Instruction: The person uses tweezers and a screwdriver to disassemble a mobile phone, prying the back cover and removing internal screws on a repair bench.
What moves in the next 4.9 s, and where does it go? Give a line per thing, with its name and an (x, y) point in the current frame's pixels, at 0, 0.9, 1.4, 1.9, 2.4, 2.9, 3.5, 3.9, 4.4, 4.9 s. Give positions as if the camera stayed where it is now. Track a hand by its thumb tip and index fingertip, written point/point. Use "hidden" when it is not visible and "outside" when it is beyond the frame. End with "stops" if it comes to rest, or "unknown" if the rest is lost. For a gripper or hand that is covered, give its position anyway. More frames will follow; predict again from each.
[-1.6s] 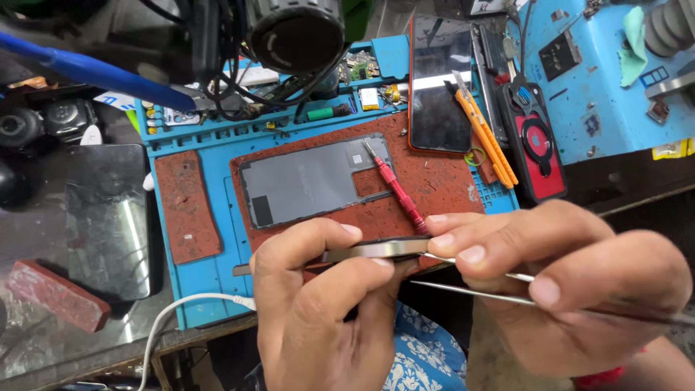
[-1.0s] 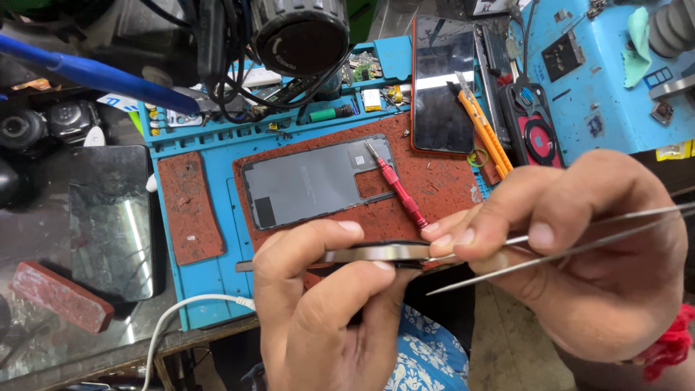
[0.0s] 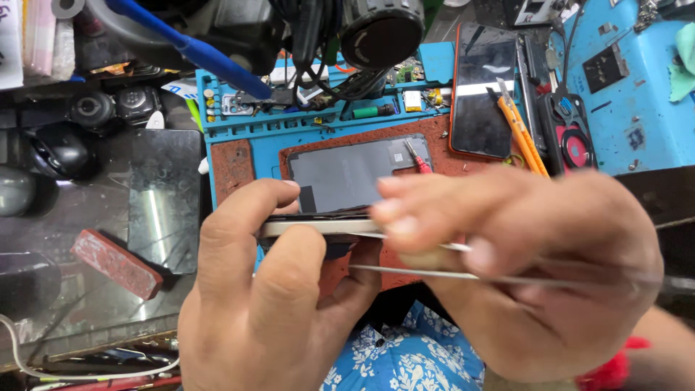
opened silver-framed smartphone: (326, 230) (399, 199) (370, 243) (370, 250) (368, 249) (368, 250) (367, 253) (370, 253) (363, 254) (370, 246)
metal tweezers: (521, 274) (538, 249) (527, 286) (511, 277) (501, 282) (494, 284) (509, 280) (530, 234) (530, 193) (555, 241)
black camera lens cover: hidden hidden (421, 216) (417, 223) (418, 223) (420, 225) (420, 229) (417, 230) (419, 235) (426, 238)
left hand: (375, 247)/(313, 221) (399, 241)/(352, 129) (396, 290)/(399, 206) (392, 304)/(396, 217) (391, 300)/(396, 224) (392, 297)/(393, 231) (388, 300)/(404, 212) (401, 303)/(396, 203) (389, 301)/(383, 213) (390, 255)/(399, 209)
right hand: (424, 263)/(483, 246) (478, 263)/(519, 225) (475, 263)/(480, 249) (462, 258)/(481, 240) (450, 260)/(457, 250) (448, 279)/(451, 260) (467, 275)/(467, 255) (498, 240)/(503, 220) (501, 223)/(512, 193) (490, 243)/(518, 230)

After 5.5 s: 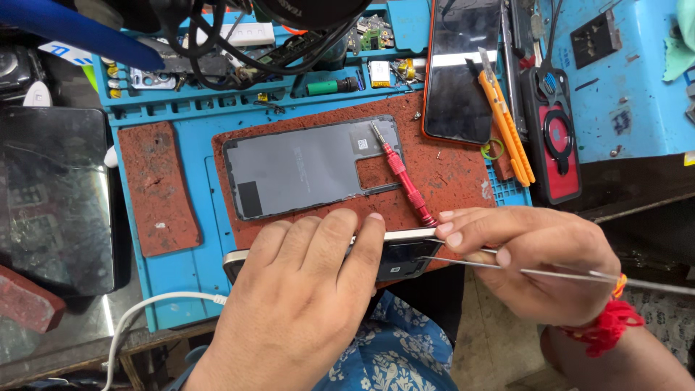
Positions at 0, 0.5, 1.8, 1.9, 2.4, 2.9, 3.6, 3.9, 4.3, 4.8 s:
opened silver-framed smartphone: (335, 261) (336, 264) (334, 275) (335, 275) (334, 270) (332, 268) (330, 262) (330, 264) (330, 268) (327, 261)
metal tweezers: (559, 272) (558, 223) (554, 270) (556, 274) (556, 299) (554, 276) (562, 266) (562, 266) (560, 229) (534, 207)
left hand: (359, 274)/(369, 218) (363, 280)/(377, 224) (394, 298)/(398, 271) (394, 298)/(398, 271) (391, 287)/(396, 260) (390, 280)/(394, 259) (395, 277)/(389, 248) (394, 280)/(389, 252) (384, 281)/(393, 257) (418, 271)/(424, 241)
right hand: (475, 257)/(505, 251) (489, 246)/(515, 227) (476, 268)/(505, 258) (476, 271)/(510, 260) (476, 287)/(505, 277) (479, 268)/(508, 256) (485, 253)/(511, 244) (484, 255)/(507, 244) (485, 238)/(513, 228) (484, 228)/(503, 209)

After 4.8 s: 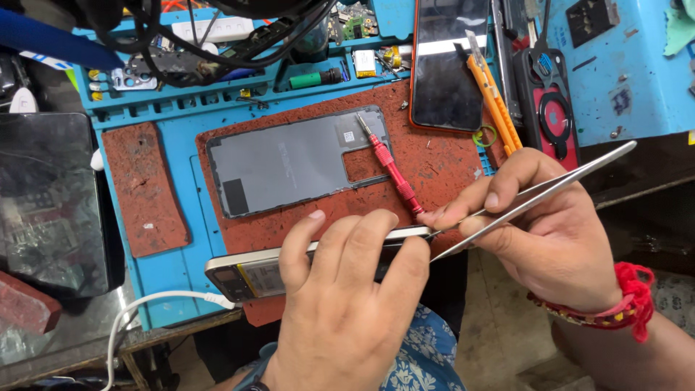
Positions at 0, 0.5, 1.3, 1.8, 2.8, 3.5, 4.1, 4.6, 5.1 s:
opened silver-framed smartphone: (319, 262) (322, 260) (324, 267) (321, 269) (334, 335) (284, 348) (149, 374) (170, 366) (154, 340)
metal tweezers: (532, 201) (532, 196) (534, 244) (521, 228) outside outside hidden hidden hidden
left hand: (412, 271)/(417, 240) (422, 252)/(425, 231) (427, 257)/(431, 234) (413, 274)/(431, 232) (410, 326)/(320, 350) (373, 337)/(259, 381) (261, 333)/(129, 382) (280, 316)/(183, 355) (279, 287)/(150, 337)
right hand: (481, 225)/(500, 204) (480, 221)/(497, 200) (469, 249)/(500, 234) (478, 245)/(498, 229) outside (473, 374)/(546, 378) outside outside (222, 374)/outside

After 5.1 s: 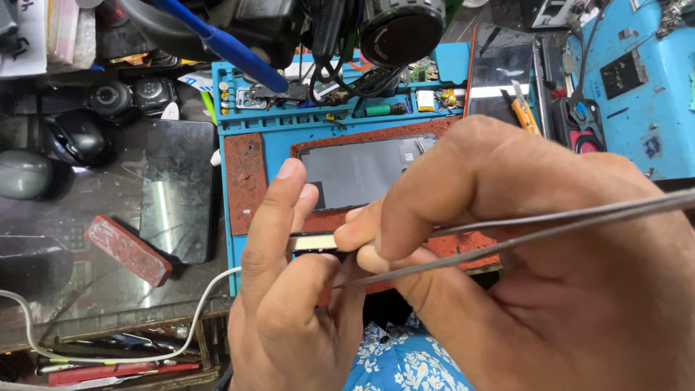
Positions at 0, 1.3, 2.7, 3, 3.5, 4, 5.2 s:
opened silver-framed smartphone: (320, 243) (347, 271) (331, 249) (333, 254) (334, 259) (335, 260) (332, 246)
metal tweezers: (521, 234) (487, 334) (468, 300) (471, 302) (477, 308) (478, 307) (489, 293)
left hand: (368, 244)/(309, 248) (358, 265)/(312, 288) (347, 253)/(281, 249) (348, 259)/(289, 256) (348, 266)/(292, 265) (350, 264)/(290, 259) (346, 251)/(283, 241)
right hand: (378, 247)/(400, 249) (417, 314)/(461, 309) (418, 286)/(430, 284) (405, 301)/(429, 292) (428, 326)/(433, 301) (400, 308)/(436, 301) (415, 281)/(448, 285)

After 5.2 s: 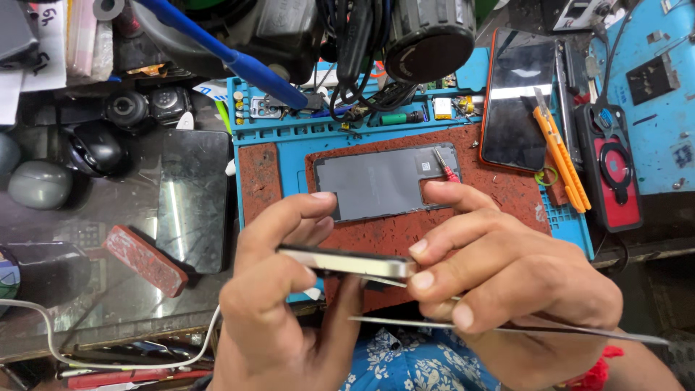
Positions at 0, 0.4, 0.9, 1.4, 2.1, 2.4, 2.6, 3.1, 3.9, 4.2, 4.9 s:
opened silver-framed smartphone: (345, 263) (387, 228) (411, 281) (392, 274) (382, 265) (382, 266) (382, 266) (382, 268) (400, 266) stops
metal tweezers: (510, 324) (639, 258) (526, 290) (479, 287) (460, 291) (458, 291) (458, 290) (471, 269) (446, 152) (531, 167) (527, 179)
red precision screwdriver: (450, 174) (450, 174) (450, 174) (450, 174) (450, 174) (450, 174) (450, 174) (450, 174) (450, 174) (450, 174) (467, 188)
black camera lens cover: hidden hidden hidden hidden (427, 244) (426, 245) (426, 243) (432, 240) (392, 190) stops
left hand: (360, 269)/(297, 264) (393, 237)/(328, 168) (441, 268)/(468, 196) (432, 324)/(449, 202) (397, 317)/(411, 231) (397, 319)/(412, 232) (394, 319)/(407, 235) (399, 321)/(409, 227) (342, 338)/(313, 254) (339, 320)/(312, 254) (347, 317)/(324, 263)
right hand: (431, 305)/(467, 313) (611, 265)/(638, 235) (492, 286)/(494, 258) (460, 274)/(458, 235) (466, 270)/(440, 235) (473, 270)/(439, 233) (475, 272)/(441, 232) (470, 272)/(444, 225) (417, 169)/(415, 144) (530, 190)/(530, 158) (464, 201)/(467, 174)

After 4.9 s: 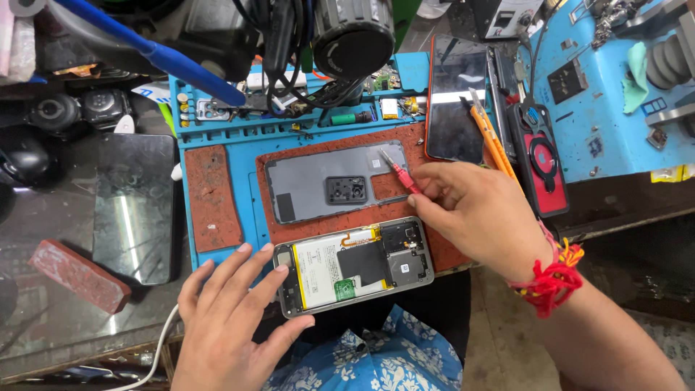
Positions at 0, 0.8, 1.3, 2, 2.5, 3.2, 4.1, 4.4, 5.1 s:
metal tweezers: (466, 175) (460, 187) stops
red precision screwdriver: (408, 182) (464, 261) (411, 249) hidden hidden hidden (424, 231) hidden hidden
left hand: (308, 322)/(281, 269) (343, 316)/(333, 262) (344, 315)/(338, 267) (341, 312)/(337, 266) (339, 313)/(334, 267) (355, 242)/(350, 210) (325, 260)/(338, 226) (332, 274)/(340, 238) (336, 272)/(340, 241)
right hand: (413, 199)/(415, 173) (479, 285)/(473, 259) (437, 273)/(446, 259) (432, 288)/(455, 262) (458, 288)/(465, 269) (414, 243)/(422, 230) (449, 251)/(467, 242) (453, 259)/(439, 246) (468, 254)/(442, 225)

